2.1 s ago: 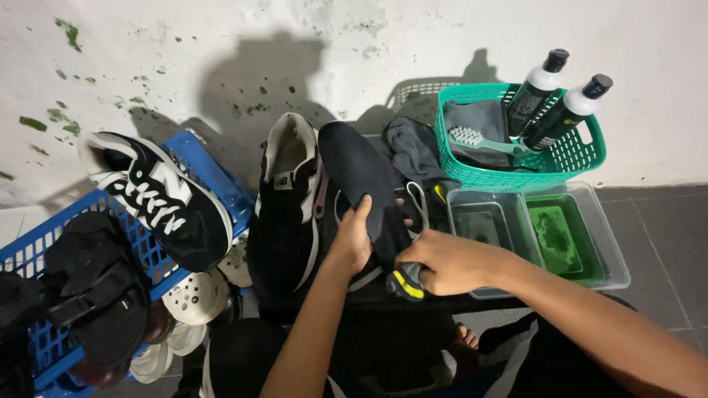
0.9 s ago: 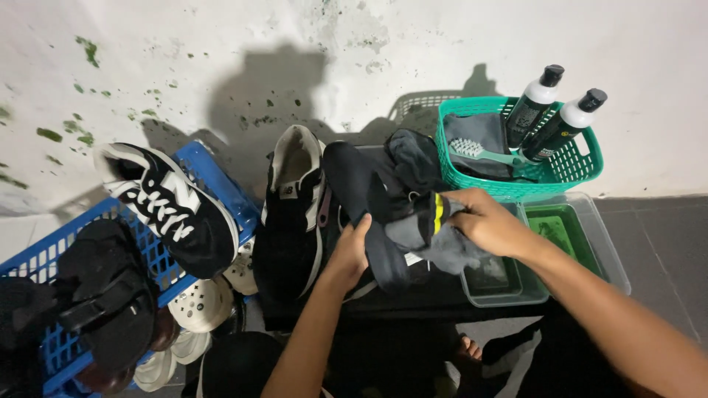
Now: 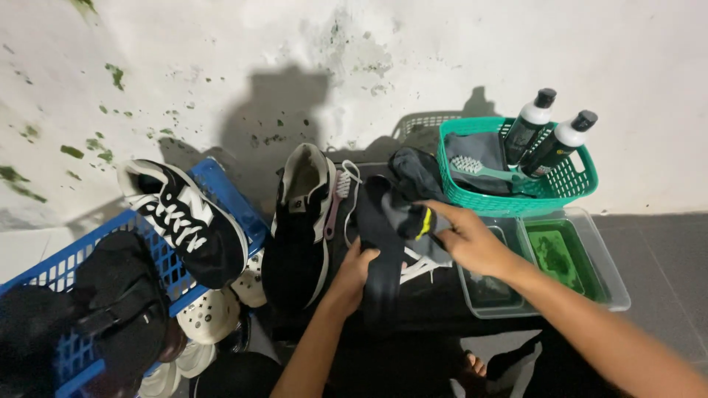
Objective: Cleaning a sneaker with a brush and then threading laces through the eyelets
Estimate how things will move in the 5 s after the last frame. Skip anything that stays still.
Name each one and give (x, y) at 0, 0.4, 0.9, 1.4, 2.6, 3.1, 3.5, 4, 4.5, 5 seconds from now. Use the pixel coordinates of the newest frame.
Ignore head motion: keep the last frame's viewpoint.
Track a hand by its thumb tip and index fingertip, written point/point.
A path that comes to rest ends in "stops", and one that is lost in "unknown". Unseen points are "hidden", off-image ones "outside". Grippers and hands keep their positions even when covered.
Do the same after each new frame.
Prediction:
black shoe insole: (381, 252) (380, 280) (381, 266) (383, 276) (388, 266) (407, 300) (406, 301) (389, 303) (380, 299) (384, 296)
gray cloth with yellow stripe: (420, 227) (386, 244) (416, 235) (388, 249) (402, 225) (391, 234) (389, 238) (393, 241) (393, 237) (398, 239)
left hand: (383, 250)/(370, 229) (377, 270)/(383, 240) (374, 274)/(369, 232) (383, 281)/(365, 217) (389, 294)/(392, 242) (397, 288)/(390, 239) (397, 283)/(387, 239) (382, 272)/(384, 245) (376, 266)/(377, 232) (378, 263)/(376, 230)
right hand: (441, 252)/(404, 235) (412, 261)/(377, 241) (428, 245)/(404, 217) (396, 259)/(372, 256) (406, 231)/(394, 226) (398, 240)/(379, 235) (395, 245)/(378, 239) (397, 248)/(385, 245) (400, 244)/(387, 240) (403, 246)/(389, 240)

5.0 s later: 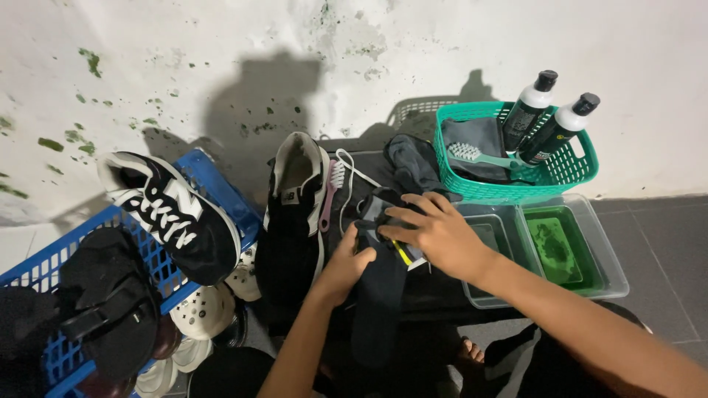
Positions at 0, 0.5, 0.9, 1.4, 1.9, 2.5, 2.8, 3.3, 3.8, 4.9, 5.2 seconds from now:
black shoe insole: (382, 287) (378, 287) (369, 282) (383, 276) (383, 264) (380, 262) (374, 270) (383, 259) (381, 252) (388, 251) (386, 261)
gray cloth with yellow stripe: (396, 230) (396, 224) (404, 218) (419, 231) (422, 223) (405, 221) (396, 237) (409, 226) (419, 236) (413, 218) (391, 240)
left hand: (375, 254)/(372, 220) (380, 254)/(367, 218) (370, 260)/(375, 226) (380, 258)/(369, 223) (378, 242)/(362, 212) (367, 228)/(363, 213) (363, 228)/(363, 211) (368, 225)/(361, 209) (364, 222)/(357, 213) (357, 213)/(364, 221) (358, 207)/(371, 211)
right hand: (401, 236)/(386, 231) (411, 222)/(389, 218) (423, 216)/(399, 209) (451, 240)/(407, 213) (434, 217)/(405, 204) (420, 217)/(395, 209) (428, 247)/(384, 238) (440, 239)/(395, 222) (446, 241)/(399, 214) (443, 231)/(401, 208) (427, 254)/(378, 248)

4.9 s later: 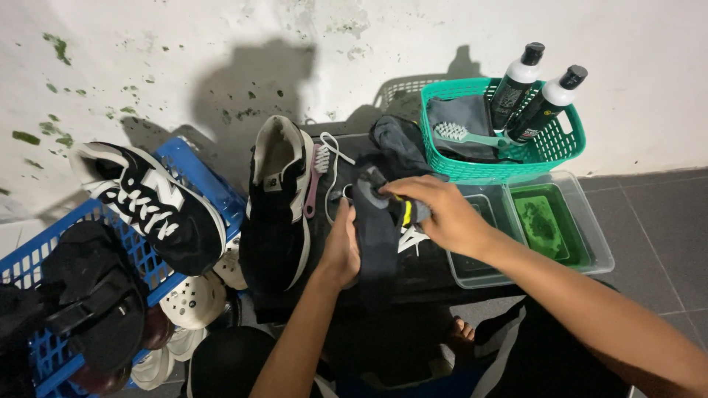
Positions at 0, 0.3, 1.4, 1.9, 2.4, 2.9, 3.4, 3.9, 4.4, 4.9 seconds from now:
black shoe insole: (377, 235) (374, 245) (369, 209) (367, 201) (369, 198) (365, 200) (366, 199) (366, 203) (363, 197) (358, 196)
gray cloth with yellow stripe: (397, 201) (377, 224) (378, 210) (391, 245) (379, 235) (387, 262) (384, 227) (402, 270) (390, 250) (406, 247)
left hand: (344, 198)/(353, 207) (342, 192)/(358, 196) (354, 209)/(351, 194) (347, 190)/(360, 188) (343, 198)/(360, 188) (347, 190)/(342, 177) (343, 196)/(340, 189) (351, 196)/(353, 187) (355, 186)/(365, 186) (344, 186)/(377, 188)
right hand: (428, 213)/(384, 191) (414, 237)/(363, 232) (413, 227)/(367, 216) (420, 244)/(380, 227) (417, 241)/(359, 228) (411, 265)/(369, 270) (417, 235)/(370, 227) (422, 259)/(389, 274) (416, 256)/(382, 241) (423, 243)/(398, 244)

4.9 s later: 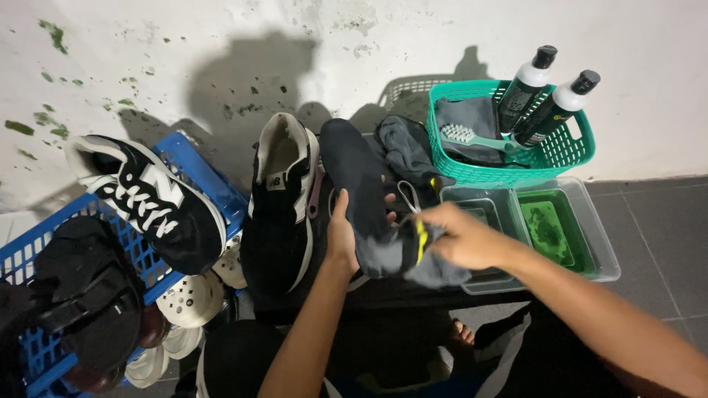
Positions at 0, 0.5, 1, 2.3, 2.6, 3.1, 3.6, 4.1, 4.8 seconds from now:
black shoe insole: (362, 196) (359, 198) (357, 196) (364, 197) (364, 198) (368, 204) (363, 245) (370, 253) (373, 257)
gray cloth with yellow stripe: (412, 250) (404, 274) (415, 248) (407, 257) (393, 278) (423, 215) (383, 241) (409, 248) (408, 217)
left hand: (348, 185)/(381, 189) (344, 182)/(378, 184) (347, 192)/(366, 187) (354, 192)/(363, 187) (355, 192)/(362, 188) (364, 203)/(363, 191) (362, 234)/(353, 201) (365, 265)/(367, 215) (373, 271)/(384, 224)
right hand: (429, 246)/(404, 247) (415, 276)/(383, 269) (413, 246)/(404, 249) (437, 260)/(426, 267) (419, 283)/(385, 275) (446, 217)/(413, 198) (411, 256)/(381, 247) (402, 254)/(393, 242) (427, 231)/(402, 212)

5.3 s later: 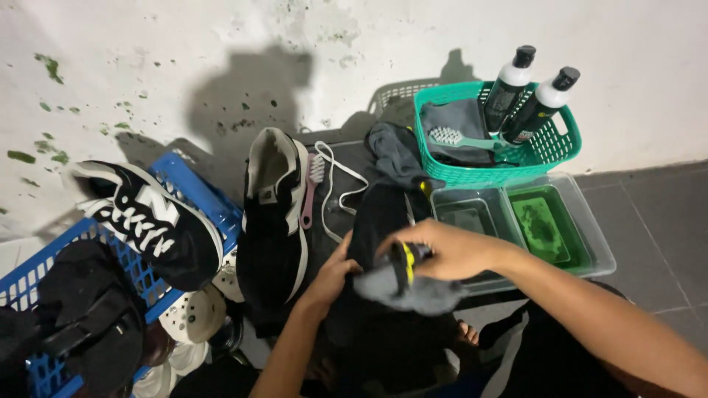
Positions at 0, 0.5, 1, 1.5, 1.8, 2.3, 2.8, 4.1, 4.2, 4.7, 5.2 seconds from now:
black shoe insole: (370, 265) (373, 253) (370, 265) (371, 257) (370, 264) (372, 260) (365, 288) (368, 283) (369, 279) (375, 266) (377, 265)
gray cloth with yellow stripe: (405, 277) (410, 189) (391, 251) (408, 203) (388, 231) (407, 195) (393, 235) (379, 204) (391, 193) (379, 217) (384, 189)
left hand: (357, 269)/(359, 226) (367, 273)/(376, 225) (360, 269)/(363, 221) (366, 270)/(367, 218) (363, 274)/(362, 221) (368, 273)/(355, 209) (370, 258)/(355, 212) (377, 260)/(353, 216) (380, 254)/(352, 207) (370, 247)/(352, 212) (371, 249)/(353, 218)
right hand: (406, 274)/(378, 261) (445, 202)/(403, 168) (411, 266)/(381, 255) (429, 211)/(390, 185) (420, 253)/(383, 236) (438, 209)/(394, 178) (411, 240)/(380, 217) (405, 204)/(381, 194) (421, 199)/(384, 172) (399, 227)/(379, 217) (415, 211)/(379, 177)

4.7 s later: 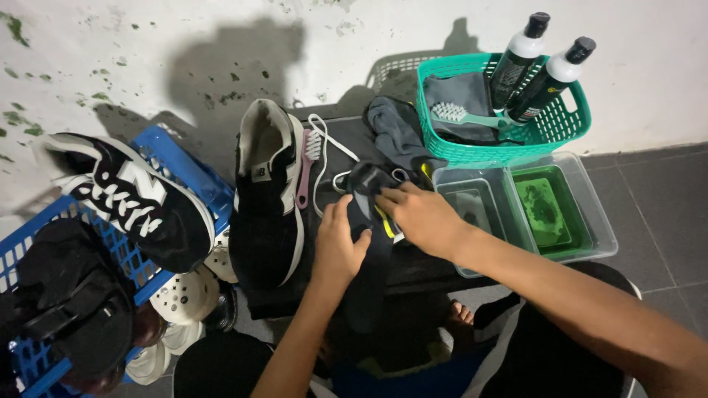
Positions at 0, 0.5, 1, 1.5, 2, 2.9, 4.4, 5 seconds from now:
black shoe insole: (373, 250) (375, 250) (378, 254) (375, 256) (378, 248) (377, 232) (371, 231) (369, 231)
gray cloth with yellow stripe: (378, 200) (385, 171) (367, 189) (383, 182) (371, 200) (368, 192) (393, 209) (382, 242)
left hand: (368, 231)/(350, 195) (369, 233)/(351, 201) (372, 237)/(352, 205) (370, 235)/(342, 193) (366, 230)/(347, 201) (347, 187)/(351, 188) (330, 182)/(348, 181) (331, 183)/(349, 192)
right hand: (399, 211)/(378, 200) (417, 194)/(380, 158) (373, 189)/(366, 182) (408, 188)/(376, 167) (403, 216)/(359, 190) (409, 214)/(358, 184) (417, 208)/(373, 195) (414, 246)/(374, 245)

